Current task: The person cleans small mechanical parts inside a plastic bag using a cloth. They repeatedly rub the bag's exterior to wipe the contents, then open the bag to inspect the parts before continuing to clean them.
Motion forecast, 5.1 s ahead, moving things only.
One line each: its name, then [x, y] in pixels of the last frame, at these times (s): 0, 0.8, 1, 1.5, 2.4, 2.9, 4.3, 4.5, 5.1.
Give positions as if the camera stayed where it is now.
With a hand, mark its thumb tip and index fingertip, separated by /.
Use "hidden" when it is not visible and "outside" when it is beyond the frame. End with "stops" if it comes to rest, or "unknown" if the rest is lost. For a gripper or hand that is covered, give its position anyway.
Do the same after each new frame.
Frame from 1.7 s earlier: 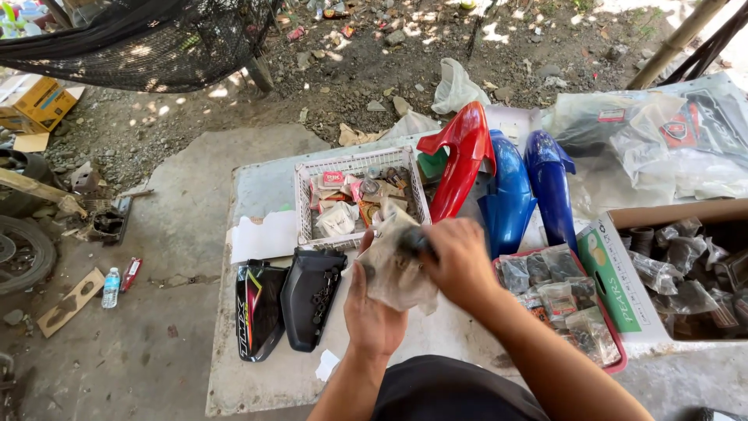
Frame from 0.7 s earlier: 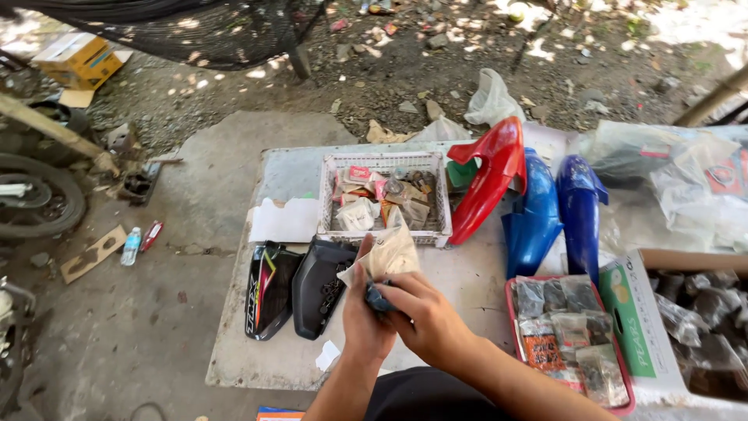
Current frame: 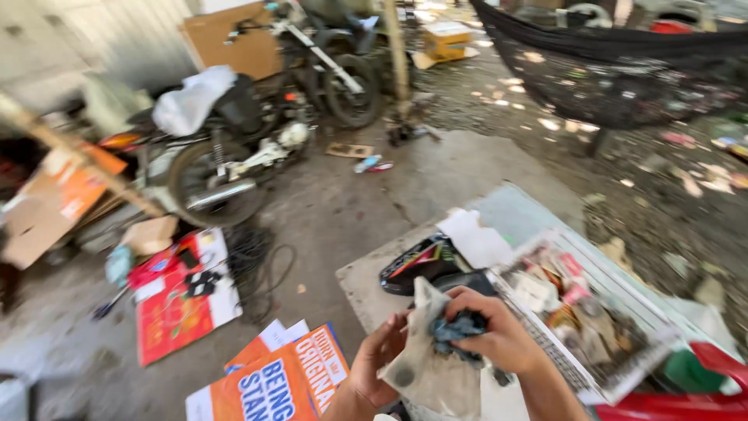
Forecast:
translucent plastic bag of small parts: [432, 357] [414, 367] [422, 383] [432, 395] [487, 404] outside outside outside outside
blue-grey cleaning cloth: [458, 331] [421, 360] [435, 350] [429, 371] [531, 378] outside [602, 413] outside [478, 392]
left hand: [391, 322]/[419, 315] [393, 368]/[407, 346] [398, 352]/[417, 346] [401, 356]/[425, 338] [484, 348]/[517, 350] outside outside/[547, 389] [495, 407]/[513, 389] [439, 369]/[468, 389]
right hand: [457, 347]/[450, 324] [426, 377]/[414, 354] [437, 364]/[428, 338] [437, 391]/[418, 367] [516, 396]/[519, 366] outside outside/[596, 395] outside/[515, 409] [489, 416]/[479, 378]

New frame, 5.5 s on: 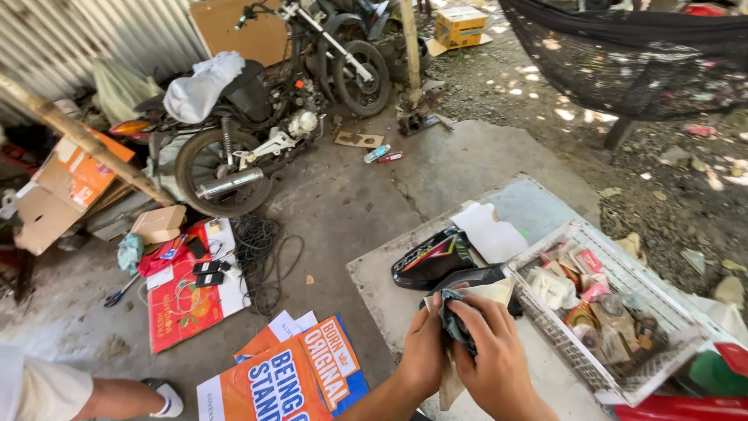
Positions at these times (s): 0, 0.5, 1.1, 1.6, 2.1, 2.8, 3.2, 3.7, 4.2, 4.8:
translucent plastic bag of small parts: [458, 341] [405, 301] [443, 343] [552, 342] [583, 354] outside outside outside outside outside
blue-grey cleaning cloth: [456, 318] [387, 298] [455, 301] [528, 346] [587, 420] outside outside outside outside outside
left hand: [436, 297]/[468, 291] [366, 289]/[390, 284] [418, 310]/[443, 305] [522, 304]/[559, 308] [578, 304]/[624, 321] [587, 386]/outside [594, 410]/outside [604, 402]/outside [620, 388]/outside outside
right hand: [457, 344]/[450, 305] [398, 336]/[381, 288] [471, 334]/[455, 298] [526, 371]/[519, 345] outside/[581, 409] outside outside outside outside outside

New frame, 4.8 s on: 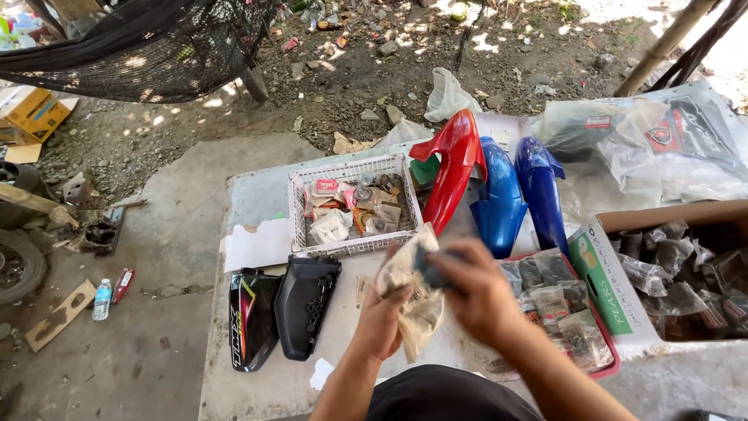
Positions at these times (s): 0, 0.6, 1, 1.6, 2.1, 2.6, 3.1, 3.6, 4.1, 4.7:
translucent plastic bag of small parts: [411, 292] [422, 306] [425, 299] [409, 298] [399, 309] [413, 309] [465, 308] [435, 290] [420, 306] [352, 335]
blue-grey cleaning cloth: [432, 267] [447, 247] [462, 243] [411, 286] [455, 266] [456, 254] [475, 256] [477, 246] [429, 262] [363, 292]
left hand: [411, 292]/[396, 243] [416, 303]/[419, 288] [413, 292]/[424, 283] [389, 294]/[397, 286] [355, 285]/[388, 271] [327, 303]/[387, 270] [434, 326]/[441, 284] [420, 295]/[431, 284] [408, 321]/[411, 270] [350, 359]/[340, 299]
right hand: [443, 282]/[425, 257] [464, 268]/[438, 241] [474, 260]/[455, 233] [420, 299]/[404, 284] [455, 264]/[447, 251] [455, 244]/[444, 245] [473, 248]/[465, 245] [480, 267]/[470, 237] [441, 275]/[420, 262] [380, 306]/[358, 285]

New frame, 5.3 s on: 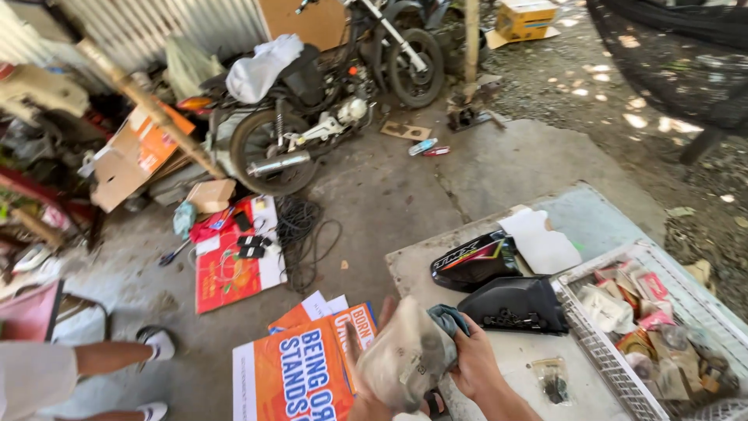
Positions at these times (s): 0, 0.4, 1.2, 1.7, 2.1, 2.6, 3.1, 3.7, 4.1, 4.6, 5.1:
translucent plastic bag of small parts: [406, 357] [411, 379] hidden hidden hidden [402, 318] [399, 320] [388, 316] [386, 331] stops
blue-grey cleaning cloth: [449, 322] [418, 316] [388, 342] [387, 349] [390, 332] [389, 340] [399, 322] [382, 331] [393, 308] [392, 316] [394, 316]
left hand: [349, 328]/[393, 302] [376, 346]/[417, 340] unknown
right hand: [450, 320]/[439, 311] [417, 318]/[408, 306] [414, 349]/[387, 336] [416, 370]/[401, 361] [418, 343]/[387, 311] [402, 363]/[388, 339] [400, 368]/[391, 336] [383, 356]/[381, 336] [405, 327]/[389, 309] [404, 341]/[386, 321] [406, 340]/[390, 318]

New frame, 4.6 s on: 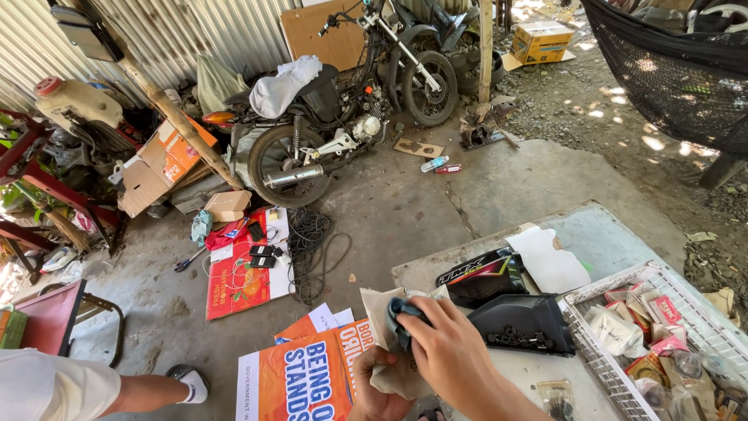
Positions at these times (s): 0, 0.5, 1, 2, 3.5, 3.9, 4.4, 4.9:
translucent plastic bag of small parts: [395, 341] [396, 342] [401, 329] [408, 343] [472, 356] [466, 344] [448, 283] [461, 279]
blue-grey cleaning cloth: [404, 319] [406, 319] [402, 337] [412, 329] [486, 347] [483, 320] [460, 270] [460, 288]
left hand: [389, 359]/[404, 342] [390, 358]/[406, 335] [390, 358]/[400, 345] [396, 364]/[407, 345] [455, 379]/[473, 346] [448, 362]/[450, 336] [442, 309]/[457, 274] [434, 308]/[455, 268]
right hand: [415, 345]/[398, 324] [417, 344]/[402, 322] [416, 355]/[400, 341] [426, 343]/[412, 328] [498, 369]/[489, 350] [492, 339]/[484, 321] [468, 289]/[465, 282] [470, 290]/[466, 288]

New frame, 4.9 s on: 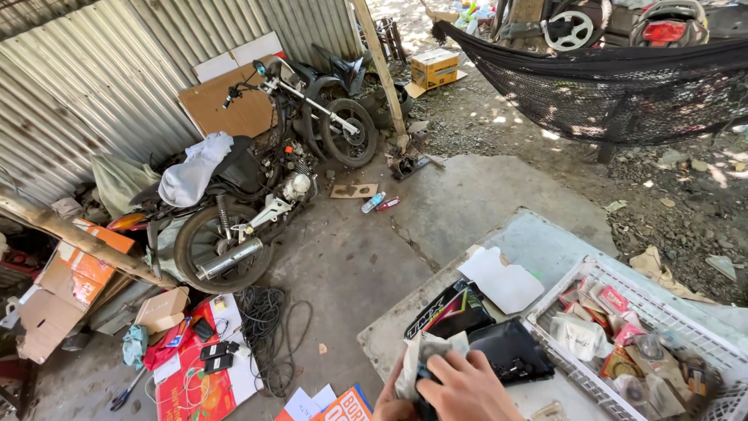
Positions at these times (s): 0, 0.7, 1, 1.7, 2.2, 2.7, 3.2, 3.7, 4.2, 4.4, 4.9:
translucent plastic bag of small parts: [427, 365] outside outside outside outside outside outside outside outside outside outside
blue-grey cleaning cloth: [427, 392] outside outside outside outside outside outside outside outside outside outside
left hand: [408, 413]/[417, 353] outside/[519, 417] outside outside outside outside outside outside [575, 417]/outside outside [470, 410]/[513, 417]
right hand: [438, 391]/[433, 389] outside outside outside outside outside outside outside outside outside outside

